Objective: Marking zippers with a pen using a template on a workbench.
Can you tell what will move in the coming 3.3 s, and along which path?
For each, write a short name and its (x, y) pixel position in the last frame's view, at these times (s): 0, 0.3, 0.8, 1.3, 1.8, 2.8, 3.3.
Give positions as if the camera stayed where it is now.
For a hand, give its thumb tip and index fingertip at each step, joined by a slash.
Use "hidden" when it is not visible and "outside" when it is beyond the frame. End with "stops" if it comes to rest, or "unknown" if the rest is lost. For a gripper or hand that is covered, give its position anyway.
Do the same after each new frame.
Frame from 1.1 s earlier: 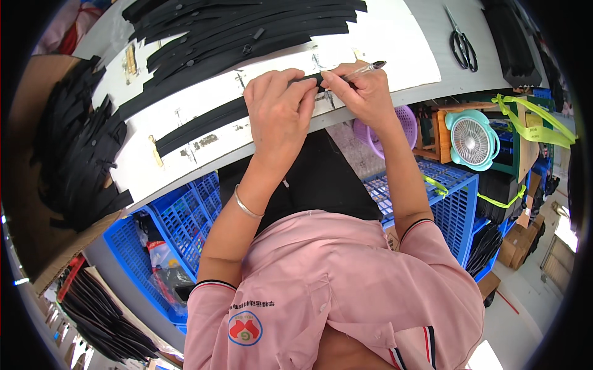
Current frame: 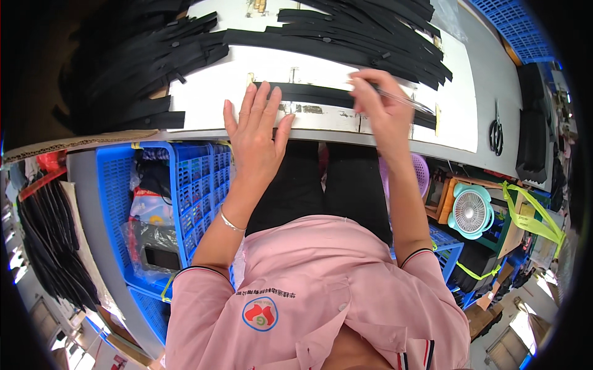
clear ballpoint pen: (391, 95) (336, 76) (333, 79) (324, 82) (399, 92) (393, 101) (403, 123)
black zipper: (345, 97) (347, 101) (345, 100) (348, 100) (346, 99) (353, 101) (358, 102)
left hand: (286, 117)/(278, 90) (292, 117)/(281, 92) (289, 116)/(282, 91) (287, 118)/(279, 93) (281, 117)/(277, 92) (346, 107)/(345, 101) (349, 81)/(353, 68)
right hand: (356, 82)/(351, 78) (300, 77)/(300, 79) (299, 80)/(300, 79) (296, 93)/(301, 98) (371, 86)/(368, 89) (362, 97)/(362, 100) (373, 102)/(373, 100)

